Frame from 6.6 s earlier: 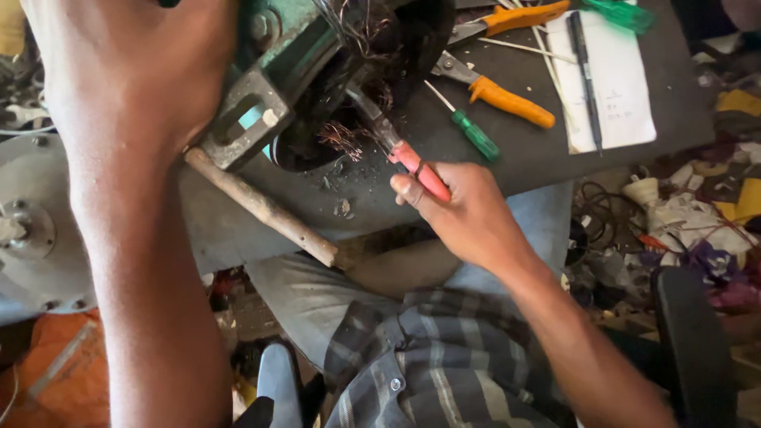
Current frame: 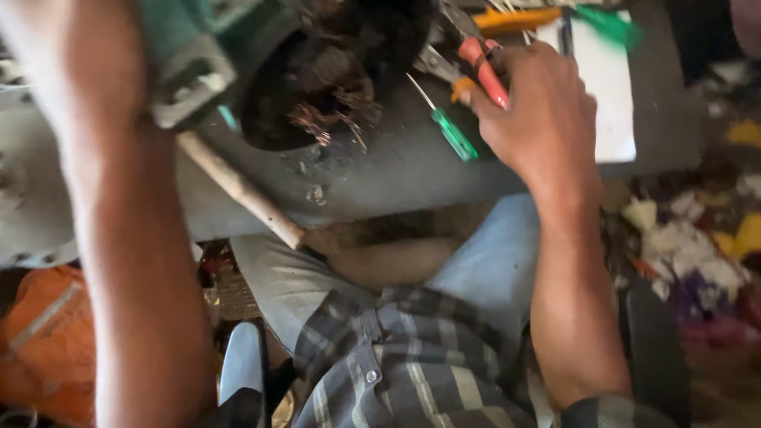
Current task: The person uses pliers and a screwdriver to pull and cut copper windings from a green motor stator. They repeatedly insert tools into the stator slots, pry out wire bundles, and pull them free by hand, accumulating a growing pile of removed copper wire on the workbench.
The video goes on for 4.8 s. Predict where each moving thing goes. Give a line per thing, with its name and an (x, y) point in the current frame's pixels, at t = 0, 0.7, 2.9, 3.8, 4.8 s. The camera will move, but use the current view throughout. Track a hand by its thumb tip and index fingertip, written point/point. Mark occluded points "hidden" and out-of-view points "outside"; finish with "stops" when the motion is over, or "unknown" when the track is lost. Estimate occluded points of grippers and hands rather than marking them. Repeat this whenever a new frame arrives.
red-handled pliers: (476, 50) (440, 66) hidden hidden hidden
green motor stator housing: hidden outside (259, 53) (280, 5) (363, 15)
right hand: (467, 97)/(492, 81) (359, 125)/(317, 102) outside outside outside

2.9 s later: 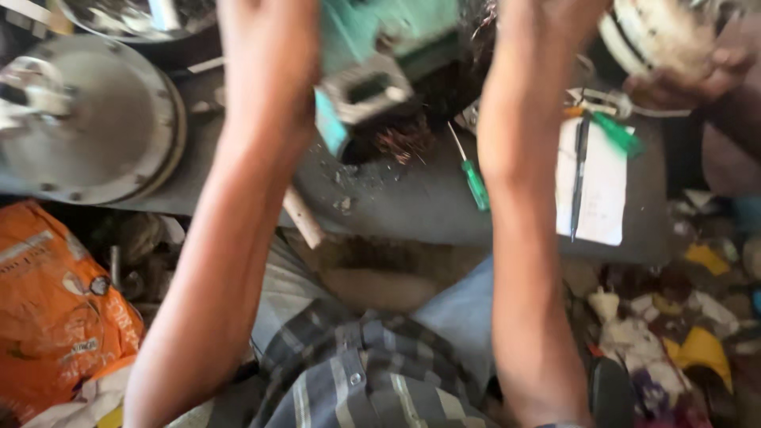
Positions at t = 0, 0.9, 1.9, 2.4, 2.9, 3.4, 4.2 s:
green motor stator housing: (392, 59) (414, 28) (467, 56) (497, 65) (494, 77) (497, 92) (483, 89)
frayed bundle of burnt copper wire: hidden hidden (333, 117) (341, 132) (352, 150) (321, 147) (321, 147)
left hand: outside (439, 190)/(452, 102) (345, 133)/(333, 101) (354, 152)/(347, 123) (368, 165)/(351, 135) (323, 143)/(330, 110) (389, 171)/(365, 122)
right hand: (527, 4)/outside outside (586, 63)/outside (616, 57)/outside (608, 68)/(606, 14) (621, 75)/(623, 25) (614, 75)/(618, 27)

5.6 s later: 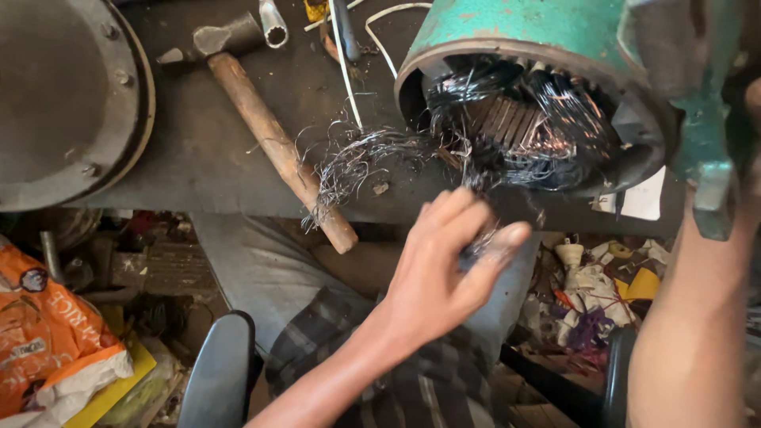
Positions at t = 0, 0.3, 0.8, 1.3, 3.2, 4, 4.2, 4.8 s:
green motor stator housing: (553, 77) (548, 82) (531, 86) (535, 86) (569, 75) (525, 77) (521, 80) (525, 84)
narrow bundle of burnt copper wire: (478, 214) (479, 228) (509, 227) (480, 230) (495, 231) (460, 231) (462, 212) (450, 217)
frayed bundle of burnt copper wire: (357, 160) (357, 160) (357, 160) (357, 160) (383, 98) (333, 123) stops
left hand: (520, 243)/(482, 242) (515, 284)/(487, 276) (508, 285)/(499, 208) (484, 223)/(447, 198) (357, 130)/(383, 107) (457, 157)/(458, 185) (499, 210)/(495, 214) (462, 229)/(456, 248)
right hand: (709, 90)/(720, 28) (707, 91)/(718, 29) (713, 93)/(724, 29) (712, 90)/(725, 27) (682, 82)/(690, 27) (710, 73)/(725, 18) (711, 70)/(732, 14) (726, 62)/(744, 12)

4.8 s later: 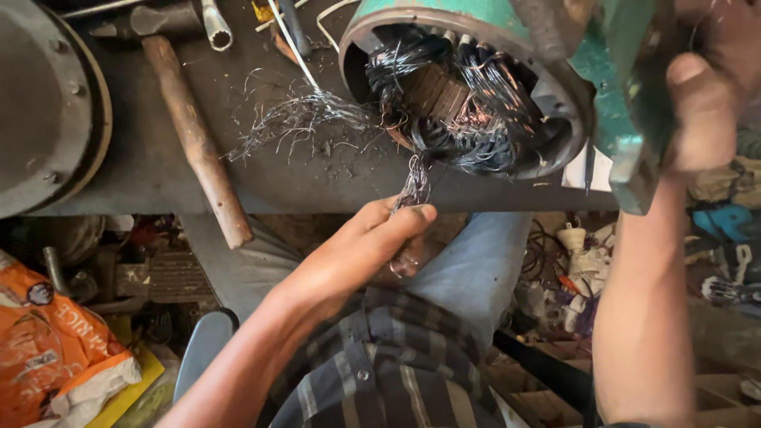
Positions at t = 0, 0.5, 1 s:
green motor stator housing: (487, 65) (473, 57) (506, 66)
narrow bundle of burnt copper wire: (414, 202) (413, 201) (437, 205)
left hand: (428, 214)/(427, 234) (428, 219)/(401, 199) (470, 156)/(459, 186)
right hand: (680, 25)/outside (674, 27)/outside (519, 160)/(676, 9)

